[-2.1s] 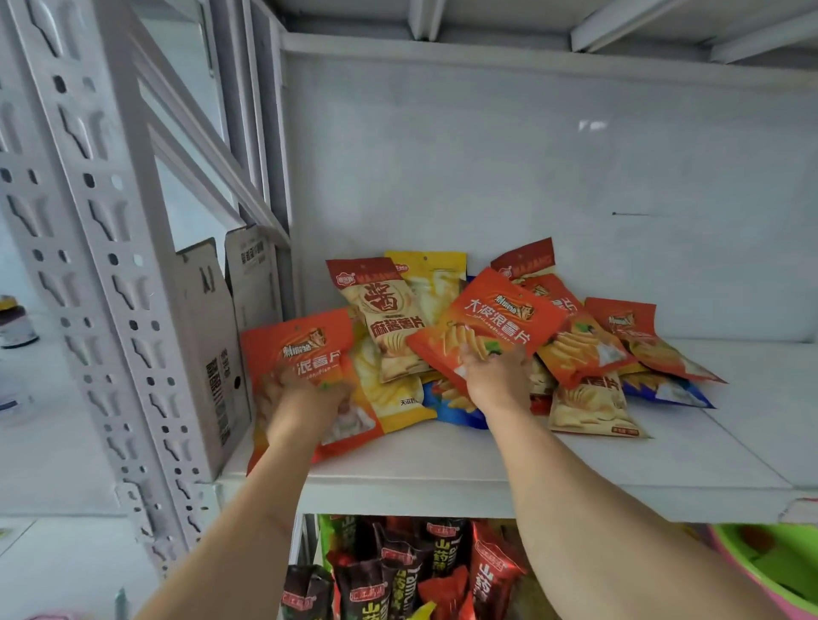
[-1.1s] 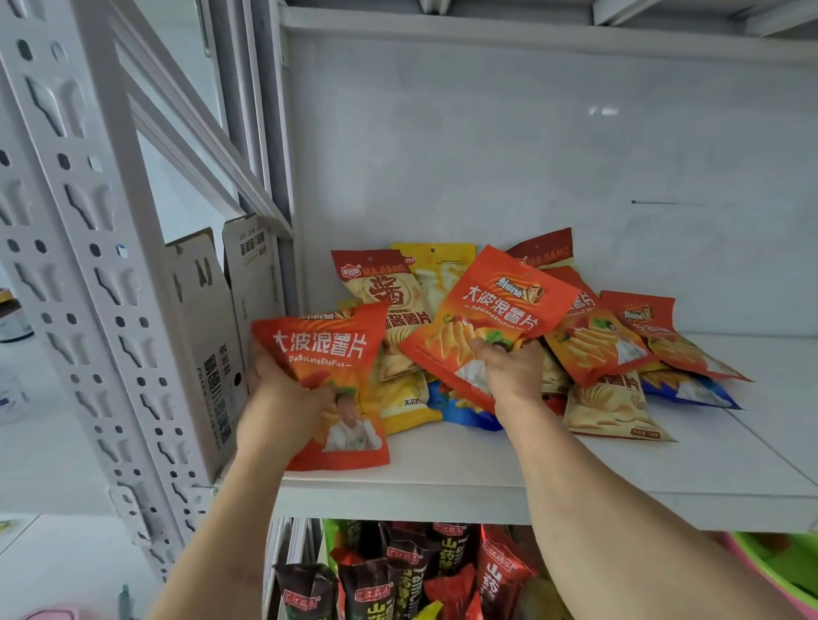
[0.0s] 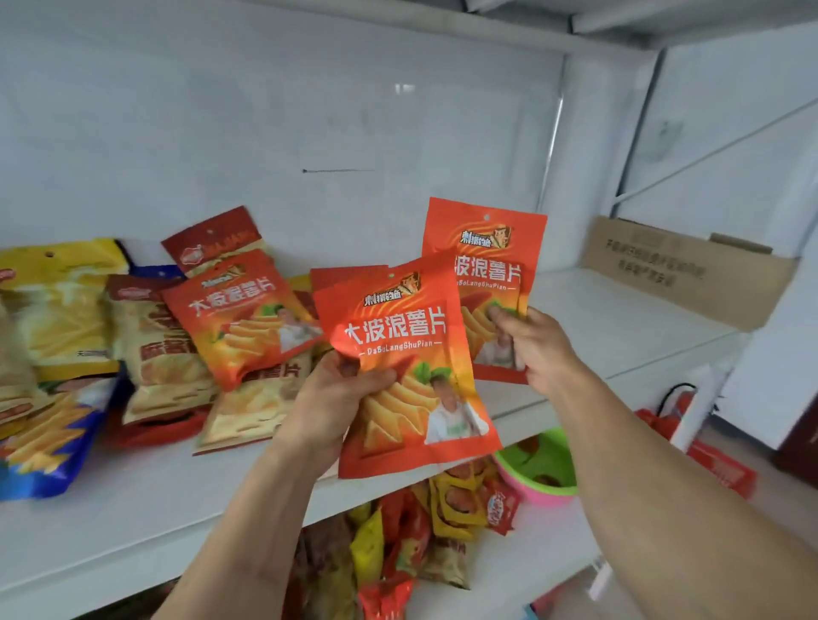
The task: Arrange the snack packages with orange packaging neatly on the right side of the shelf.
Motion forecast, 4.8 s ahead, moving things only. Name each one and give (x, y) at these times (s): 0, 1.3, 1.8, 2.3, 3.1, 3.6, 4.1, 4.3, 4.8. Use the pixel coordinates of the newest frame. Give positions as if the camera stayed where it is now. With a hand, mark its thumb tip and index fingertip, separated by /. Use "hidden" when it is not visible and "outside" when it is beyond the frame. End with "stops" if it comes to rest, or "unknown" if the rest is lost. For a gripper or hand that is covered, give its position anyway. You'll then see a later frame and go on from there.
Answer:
orange wavy chips bag: (403, 364) (586, 281) (585, 280) (578, 280) (570, 269) stops
orange wavy chips bag: (483, 288) (588, 258) (573, 252) (556, 237) stops
orange wavy chips bag: (343, 284) (343, 284) (343, 284) (343, 284) (343, 284) (343, 284) (343, 284) (343, 284) (343, 316)
left hand: (393, 383)/(389, 359) (591, 279)/(574, 277) (592, 274)/(572, 276) (587, 271)/(562, 269) (537, 302)/(533, 306) (457, 333)/(441, 333) (363, 299)/(348, 309) (335, 279)/(315, 290) (254, 308)/(233, 290)
right hand: (488, 307)/(494, 323) (606, 258)/(604, 263) (618, 238)/(603, 254) (589, 257)/(584, 258) (563, 271)/(556, 270) (470, 315)/(458, 317) (381, 296)/(379, 291) (369, 298)/(390, 288) (355, 306)/(381, 284)

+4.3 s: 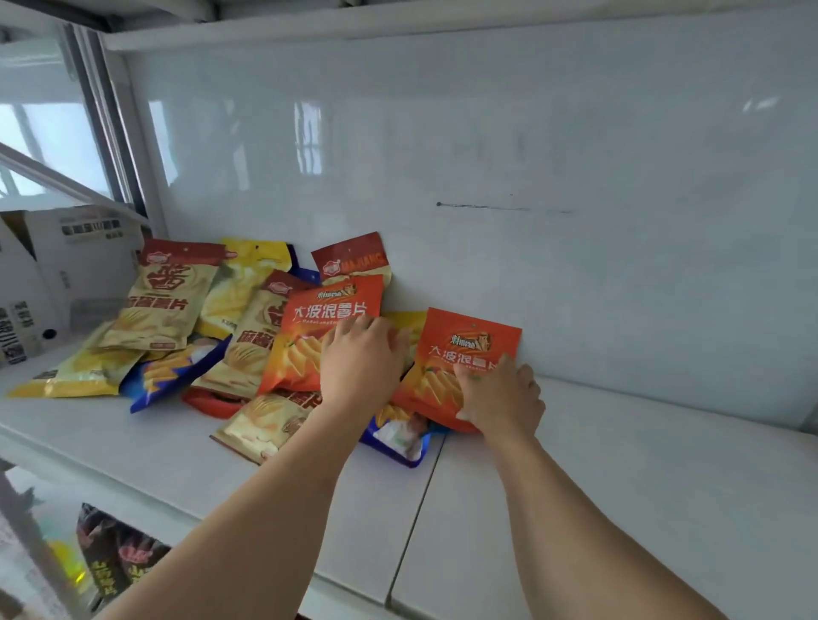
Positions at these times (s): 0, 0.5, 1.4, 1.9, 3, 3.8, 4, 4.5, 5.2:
orange wavy chips bag: (320, 335) (326, 337) (331, 342) (403, 384) outside outside outside outside outside
orange wavy chips bag: (456, 368) (440, 372) (454, 371) (557, 389) outside outside outside stops
left hand: (400, 328)/(387, 333) (333, 331)/(330, 308) (338, 338)/(290, 319) (417, 369)/(404, 342) outside outside outside outside outside
right hand: (458, 363)/(505, 360) (445, 365)/(495, 351) (448, 369)/(456, 383) (559, 395)/(559, 403) outside outside outside outside outside

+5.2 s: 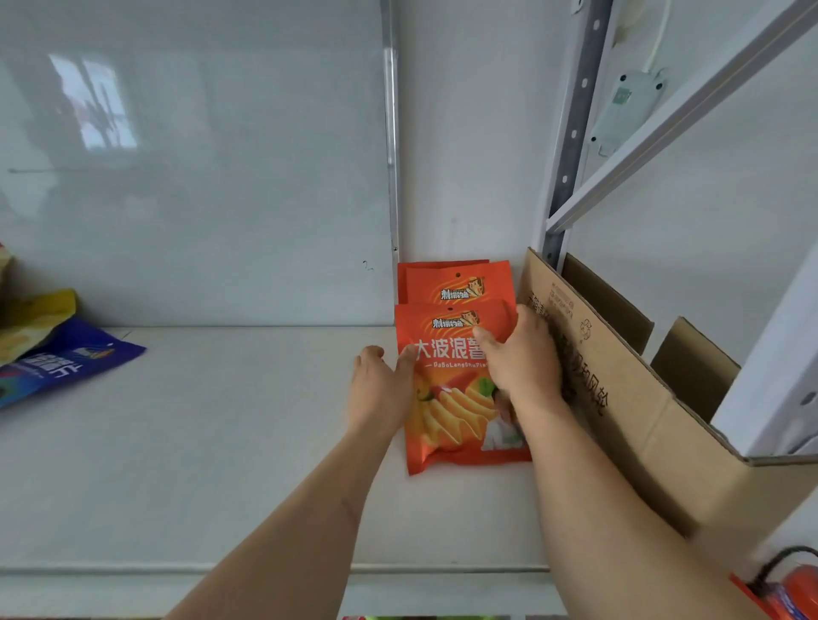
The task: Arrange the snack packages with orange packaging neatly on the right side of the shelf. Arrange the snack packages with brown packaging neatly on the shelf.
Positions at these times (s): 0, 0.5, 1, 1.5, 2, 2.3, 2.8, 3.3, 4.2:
brown Majiang chips bag: outside outside outside outside outside outside outside (100, 373) (252, 347)
brown Majiang chips bag: outside outside outside outside outside outside (33, 262) (263, 290) (351, 311)
left hand: (408, 341)/(378, 347) (220, 420)/(209, 419) outside outside outside outside outside (106, 356)/(126, 359) (254, 335)/(269, 338)
right hand: (478, 324)/(515, 306) (291, 392)/(298, 383) outside outside outside outside outside (249, 301)/(255, 310) (360, 307)/(362, 325)

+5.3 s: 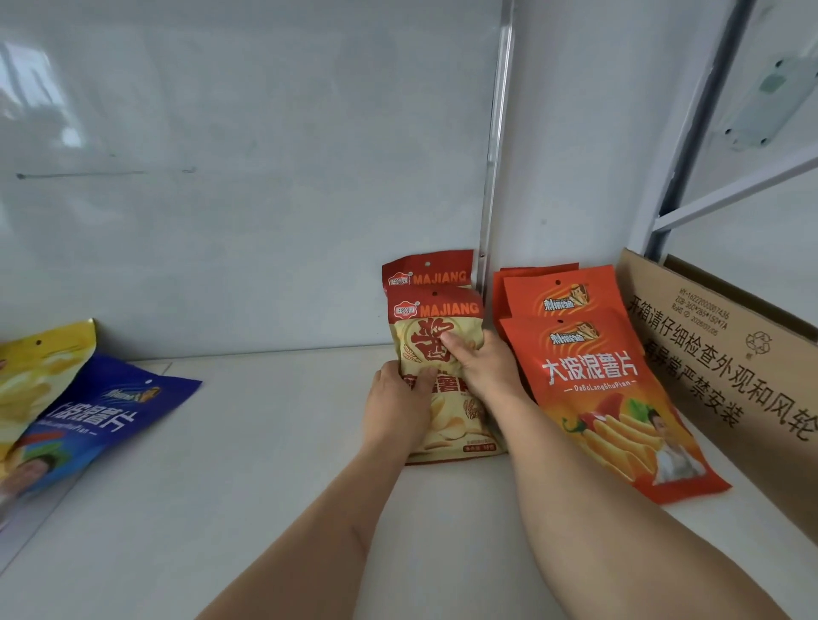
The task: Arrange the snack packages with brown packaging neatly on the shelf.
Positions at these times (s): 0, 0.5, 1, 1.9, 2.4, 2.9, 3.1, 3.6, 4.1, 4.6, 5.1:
brown Majiang chips bag: (444, 376) (427, 379) (426, 351) stops
brown Majiang chips bag: outside outside outside outside outside outside outside outside outside outside (201, 484)
brown Majiang chips bag: outside outside outside outside outside outside outside outside outside (268, 501) (415, 433)
left hand: (429, 362)/(411, 368) (352, 378)/(340, 368) (41, 448)/(54, 439) outside outside outside outside outside outside outside/(40, 511) (223, 469)/(242, 446)
right hand: (443, 333)/(454, 337) (415, 335)/(444, 303) (150, 417)/(162, 402) outside outside outside outside outside outside (215, 477)/(250, 482) (400, 403)/(420, 416)

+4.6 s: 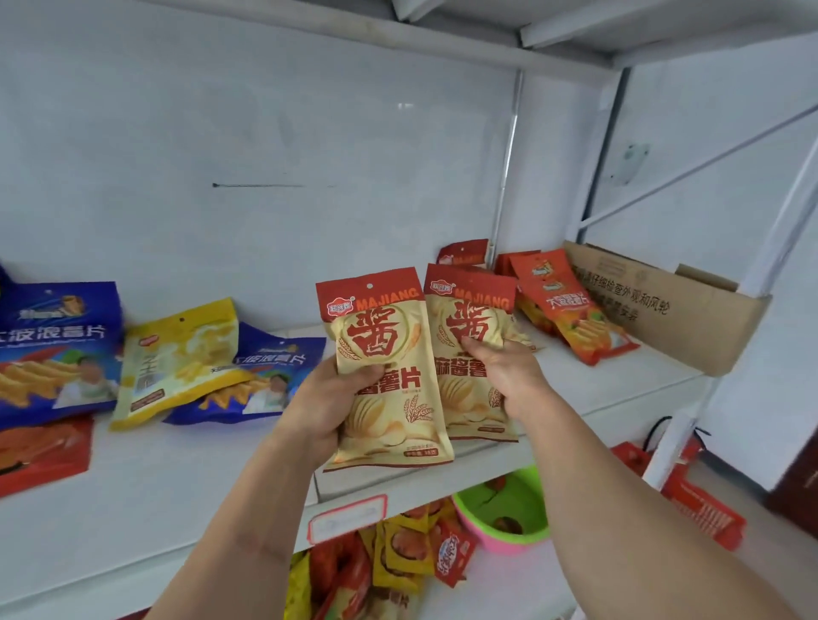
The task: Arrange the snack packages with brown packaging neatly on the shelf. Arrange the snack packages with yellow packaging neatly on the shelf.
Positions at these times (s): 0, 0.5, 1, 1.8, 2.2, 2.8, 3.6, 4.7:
brown Majiang chips bag: (385, 369) (445, 342) (489, 349) (523, 340) (511, 333) (516, 332) (508, 330) (508, 330)
brown Majiang chips bag: (470, 353) (515, 324) (515, 329) (493, 271) (493, 271) (493, 271) hidden hidden
yellow cheese crisps bag: (179, 362) (179, 362) (179, 362) (179, 362) (179, 362) (179, 362) (179, 362) (162, 358)
left hand: (385, 368)/(382, 357) (449, 338)/(443, 333) (493, 346)/(487, 342) (525, 330)/(512, 332) (513, 326)/(500, 329) (478, 329)/(456, 326) (223, 408)/(216, 407) (48, 331)/(55, 326)
right hand: (458, 335)/(464, 342) (511, 306)/(524, 310) (508, 313)/(516, 315) (528, 304)/(522, 316) (516, 304)/(509, 313) (512, 309)/(515, 293) (277, 372)/(275, 376) (142, 361)/(209, 326)

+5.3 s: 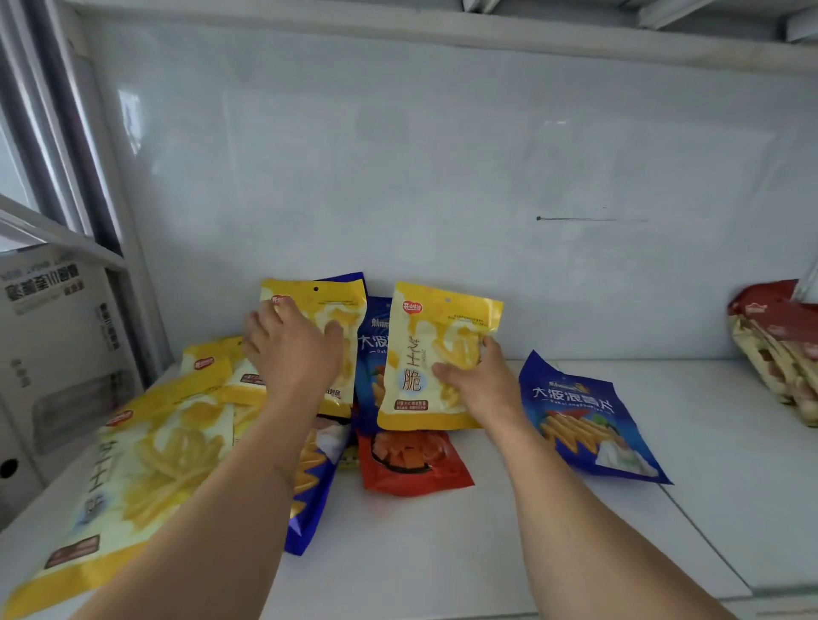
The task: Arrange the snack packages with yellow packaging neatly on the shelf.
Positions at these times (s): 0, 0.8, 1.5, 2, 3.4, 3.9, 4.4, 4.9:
yellow cheese crisps bag: (304, 345) (322, 328) (503, 325) (671, 372) (700, 385) (709, 380) (736, 393) (736, 393)
yellow cheese crisps bag: (438, 357) (426, 358) (623, 343) (766, 363) (694, 317) stops
left hand: (330, 320)/(280, 300) (331, 347)/(267, 319) (533, 340)/(473, 321) (708, 379)/(660, 370) (722, 382)/(669, 372) (721, 382)/(665, 369) (673, 376)/(644, 370) (523, 424)/(504, 411)
right hand: (432, 362)/(464, 339) (431, 361)/(443, 363) (612, 345)/(624, 349) (769, 352)/(757, 352) (705, 342)/(698, 353) (704, 340)/(712, 341) (676, 375)/(674, 367) (562, 404)/(544, 392)

